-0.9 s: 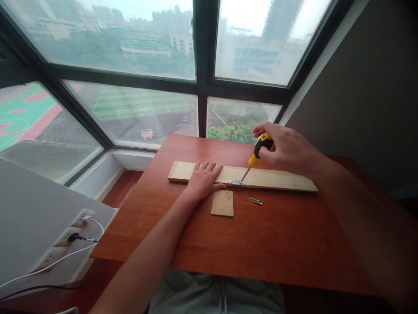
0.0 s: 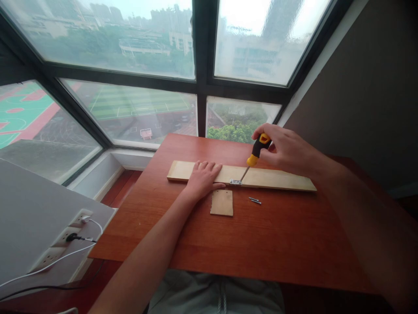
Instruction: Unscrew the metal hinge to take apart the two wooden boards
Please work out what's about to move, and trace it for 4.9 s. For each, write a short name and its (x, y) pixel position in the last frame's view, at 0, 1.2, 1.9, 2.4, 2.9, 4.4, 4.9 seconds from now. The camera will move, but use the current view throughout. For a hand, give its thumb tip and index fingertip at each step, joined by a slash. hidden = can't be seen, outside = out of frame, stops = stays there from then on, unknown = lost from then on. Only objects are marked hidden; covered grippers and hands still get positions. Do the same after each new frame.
right hand: (257, 150)/(255, 143) (257, 140)/(255, 143) (256, 152)/(251, 143) (264, 145)/(252, 135) (264, 144)/(255, 129) (256, 149)/(254, 126) (259, 149)/(255, 128)

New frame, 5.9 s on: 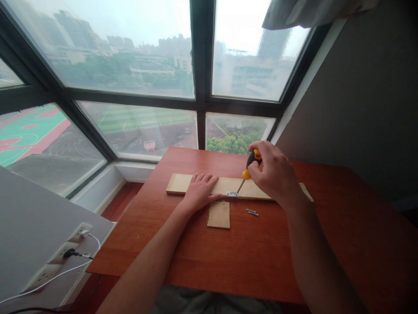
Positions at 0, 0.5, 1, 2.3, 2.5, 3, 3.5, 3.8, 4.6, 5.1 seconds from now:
yellow and black screwdriver: (248, 171) (248, 172) (246, 170) (247, 171) (248, 170) (240, 171) (243, 170) (244, 168) (237, 171) (237, 170)
right hand: (254, 162)/(249, 152) (249, 158)/(249, 146) (247, 160)/(245, 148) (251, 159)/(242, 149) (253, 159)/(244, 147) (246, 159)/(236, 150) (247, 156)/(241, 148) (247, 155)/(243, 147) (239, 163)/(234, 150) (238, 163)/(235, 146)

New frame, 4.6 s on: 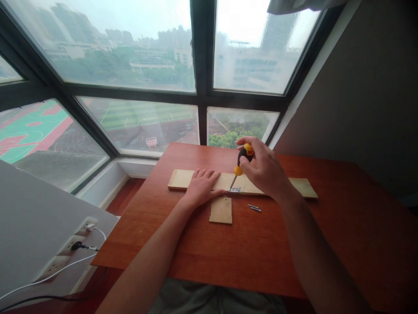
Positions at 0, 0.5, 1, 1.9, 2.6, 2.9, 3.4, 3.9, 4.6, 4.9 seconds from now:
right hand: (241, 158)/(237, 145) (241, 158)/(238, 141) (239, 157)/(237, 143) (243, 157)/(236, 142) (241, 155)/(238, 143) (242, 157)/(239, 139) (244, 154)/(243, 138) (246, 156)/(241, 136) (244, 155)/(243, 139) (241, 155)/(240, 141)

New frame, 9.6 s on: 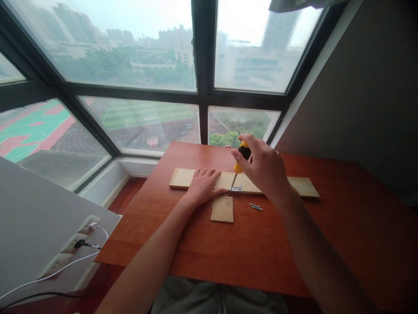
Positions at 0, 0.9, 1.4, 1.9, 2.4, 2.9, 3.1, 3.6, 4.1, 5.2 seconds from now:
right hand: (237, 152)/(237, 140) (231, 147)/(248, 147) (232, 152)/(247, 149) (249, 157)/(243, 150) (247, 155)/(237, 147) (243, 159)/(235, 155) (234, 152)/(240, 155) (235, 150)/(239, 151) (235, 152)/(235, 151) (245, 158)/(235, 150)

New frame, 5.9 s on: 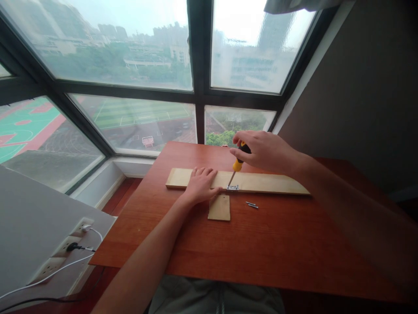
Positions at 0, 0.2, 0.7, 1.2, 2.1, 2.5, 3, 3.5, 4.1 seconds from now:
yellow and black screwdriver: (238, 162) (238, 162) (237, 162) (236, 163) (237, 163) (236, 163) (237, 164) (251, 157) (264, 169)
left hand: (222, 188)/(219, 173) (222, 188)/(219, 173) (222, 187)/(219, 172) (222, 188)/(219, 173) (222, 187)/(219, 172) (222, 188)/(219, 172) (227, 187)/(230, 184) (228, 186)/(229, 187) (238, 191)/(237, 192)
right hand: (234, 150)/(236, 147) (238, 152)/(233, 147) (239, 152)/(233, 146) (241, 155)/(231, 147) (236, 151)/(230, 145) (232, 150)/(231, 149) (236, 155)/(228, 144) (262, 149)/(256, 136) (279, 161)/(281, 163)

